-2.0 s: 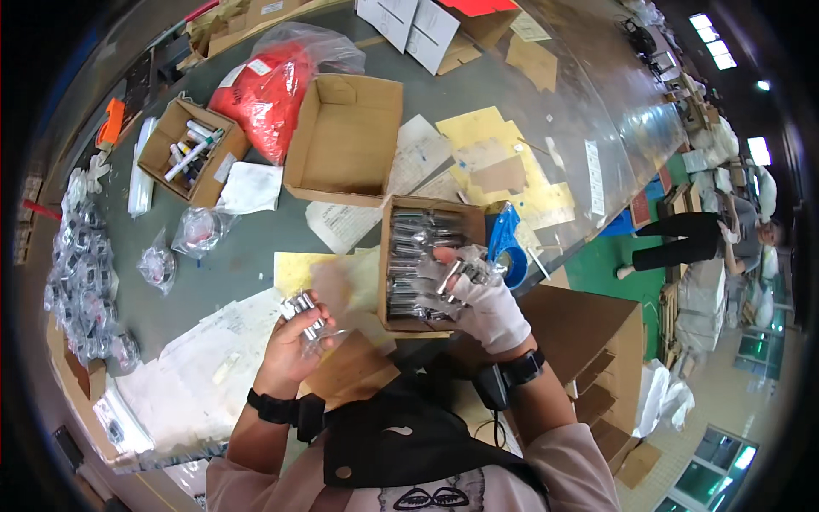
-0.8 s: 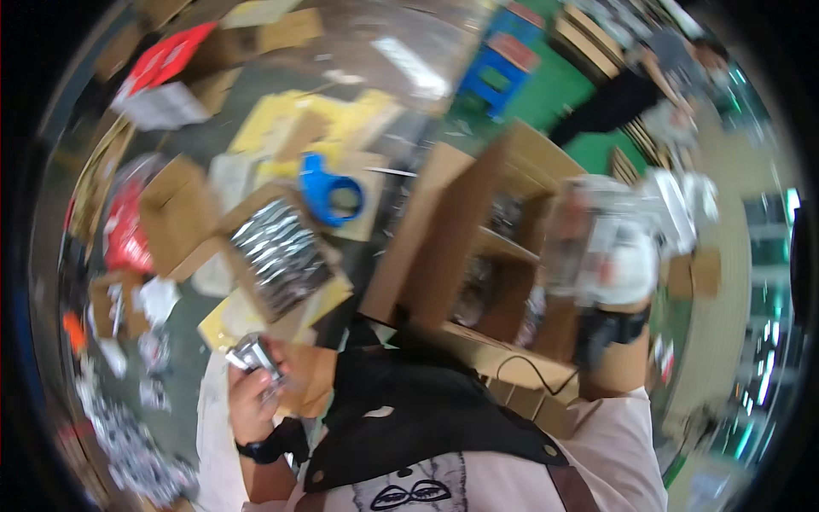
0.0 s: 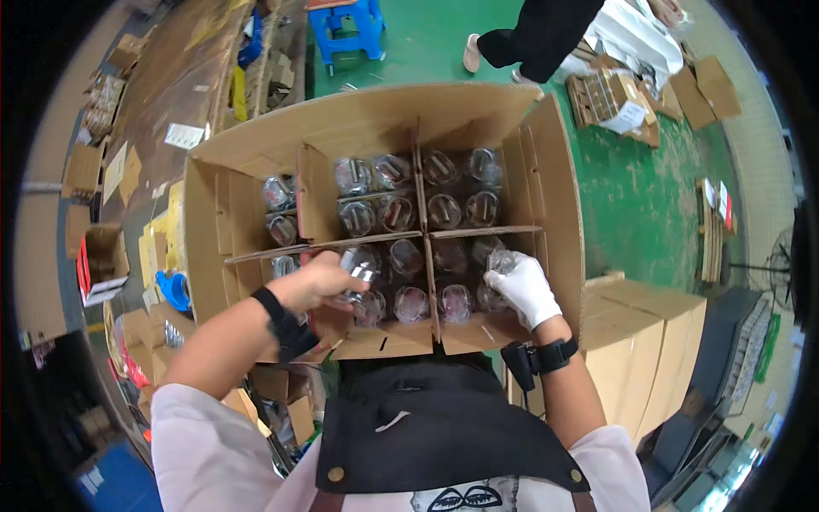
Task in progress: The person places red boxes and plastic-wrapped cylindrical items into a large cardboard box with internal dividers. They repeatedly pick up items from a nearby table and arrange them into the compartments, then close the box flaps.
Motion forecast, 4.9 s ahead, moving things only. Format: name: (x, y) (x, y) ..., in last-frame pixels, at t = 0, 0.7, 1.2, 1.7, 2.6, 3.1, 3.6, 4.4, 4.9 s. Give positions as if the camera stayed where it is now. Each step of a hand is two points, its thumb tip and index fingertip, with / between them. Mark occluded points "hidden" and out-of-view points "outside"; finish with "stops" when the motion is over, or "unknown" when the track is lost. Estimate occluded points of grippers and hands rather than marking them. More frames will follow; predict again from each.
left hand: (369, 287)/(367, 281) (407, 266)/(391, 252) (405, 265)/(383, 250) (402, 267)/(381, 254) (412, 312)/(402, 297) (418, 309)/(399, 295) (369, 266)/(368, 278) (352, 265)/(341, 263) (353, 309)/(347, 308)
right hand: (488, 274)/(495, 266) (457, 252)/(460, 251) (499, 246)/(500, 248) (493, 254)/(494, 254) (461, 286)/(476, 289) (504, 285)/(505, 288) (492, 290)/(495, 289) (512, 342)/(511, 335) (512, 347)/(512, 338)

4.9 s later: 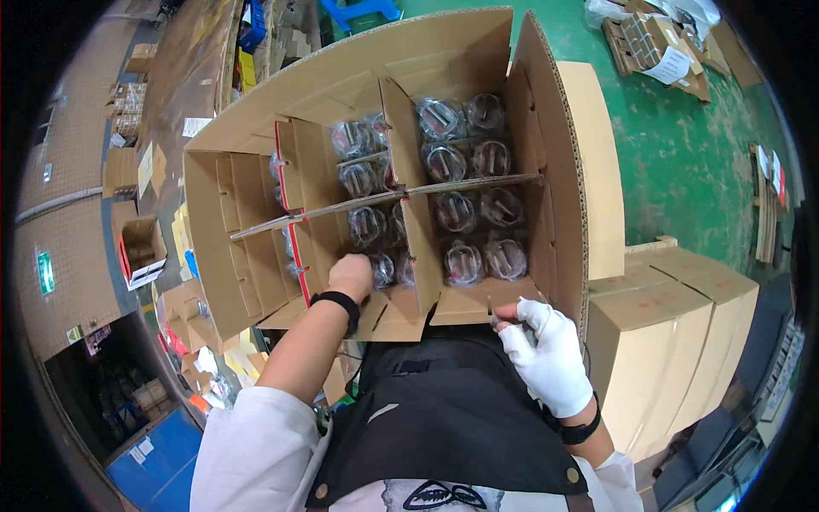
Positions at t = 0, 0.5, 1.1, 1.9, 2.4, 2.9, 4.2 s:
red ARCO box with flaps: (271, 270) (271, 270) (269, 280) (304, 256) (301, 256) (303, 255) (301, 265)
left hand: (367, 274)/(362, 273) (385, 293)/(379, 291) (298, 329)/(281, 306) (341, 275)/(336, 254) (343, 277)/(337, 253) (343, 277)/(340, 259) (344, 278)/(323, 246)
right hand: (502, 327)/(504, 315) (471, 334)/(476, 323) (295, 289)/(307, 278) (315, 271)/(297, 241) (305, 267)/(295, 244) (311, 269)/(295, 241) (313, 266)/(311, 227)

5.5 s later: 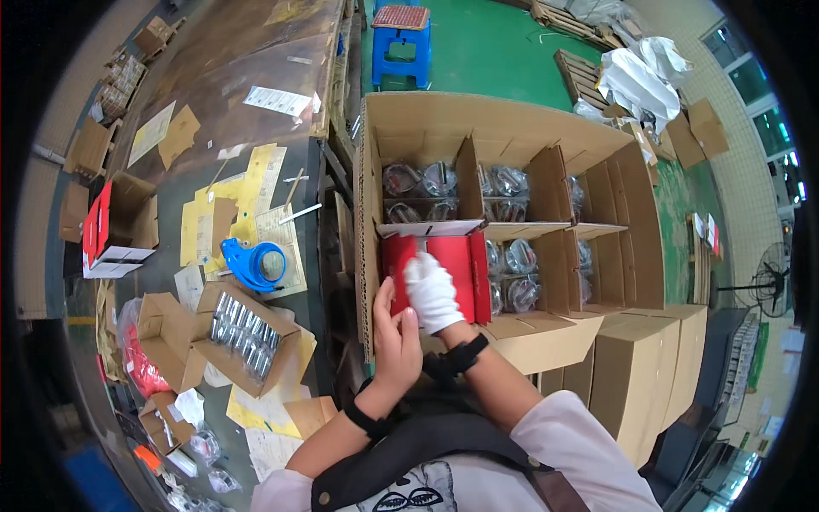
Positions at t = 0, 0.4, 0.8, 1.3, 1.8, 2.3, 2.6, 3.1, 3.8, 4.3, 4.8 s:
red ARCO box with flaps: (527, 273) (527, 273) (527, 273) (521, 269) (518, 276) (516, 269) (518, 270) (519, 269) (509, 272) (516, 273) (517, 272)
left hand: (408, 310)/(390, 282) (423, 277)/(400, 250) (428, 282)/(409, 248) (518, 313)/(513, 304) (500, 299)/(493, 279) (497, 298)/(494, 276) (502, 298)/(501, 282) (506, 297)/(505, 275) (501, 307)/(498, 288) (503, 303)/(494, 272) (504, 301)/(497, 269)
right hand: (409, 259)/(419, 258) (437, 317)/(435, 301) (534, 336)/(541, 318) (506, 273)/(508, 287) (515, 271)/(516, 236) (516, 267)/(520, 232) (520, 257)/(529, 225) (532, 243)/(535, 220) (510, 259)/(502, 236) (544, 273)/(553, 245) (530, 274)/(550, 237)

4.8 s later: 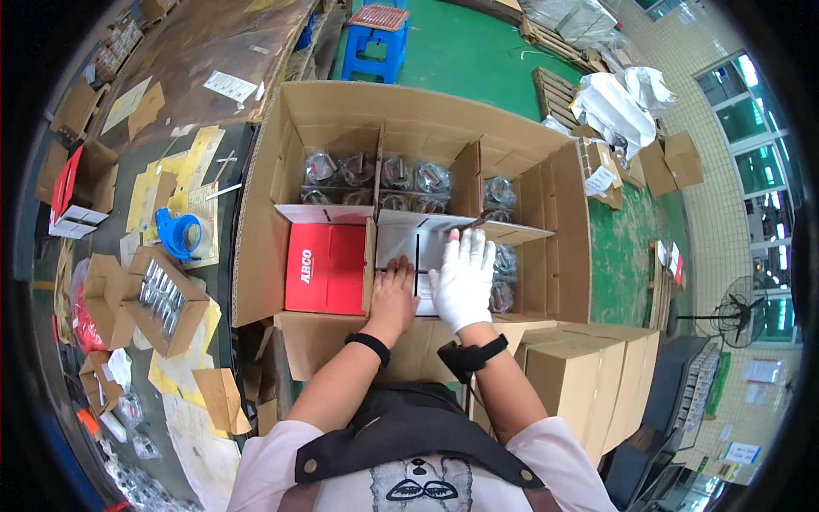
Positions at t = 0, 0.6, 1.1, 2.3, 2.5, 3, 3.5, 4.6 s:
red ARCO box with flaps: (420, 266) (425, 266) (423, 278) (399, 283) (393, 284) (391, 283) (397, 273) (397, 273)
red ARCO box with flaps: (516, 275) (516, 275) (516, 275) (516, 275) (516, 275) (511, 269) (494, 275) (487, 271)
left hand: (415, 298)/(409, 265) (403, 260)/(422, 269) (385, 333)/(390, 339) (405, 279)/(398, 237) (400, 282)/(394, 235) (424, 289)/(414, 246) (448, 303)/(450, 284) (483, 305)/(479, 295)
right hand: (434, 269)/(457, 232) (423, 267)/(449, 239) (416, 264)/(438, 240) (531, 349)/(534, 336) (527, 348)/(528, 336) (526, 336)/(530, 325) (492, 285)/(501, 295) (505, 263)/(504, 253)

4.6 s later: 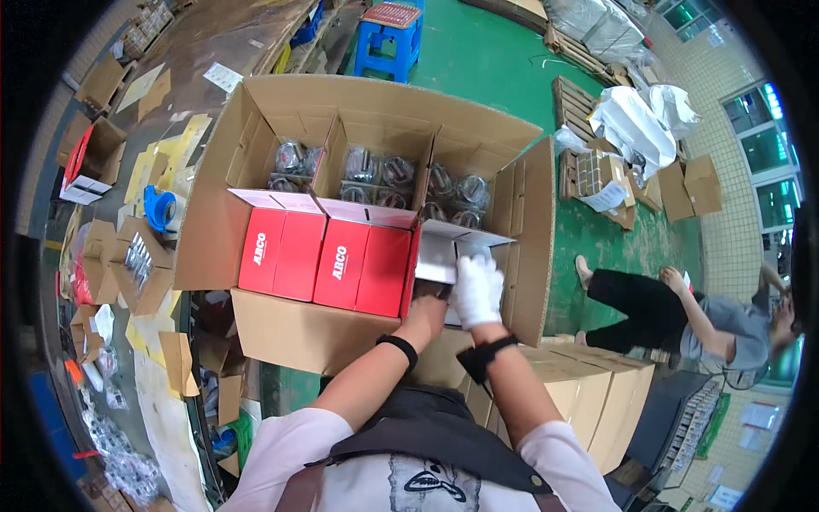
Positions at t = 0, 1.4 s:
left hand: (443, 312)/(443, 301) (441, 280)/(450, 287)
right hand: (468, 269)/(469, 258) (450, 274)/(481, 255)

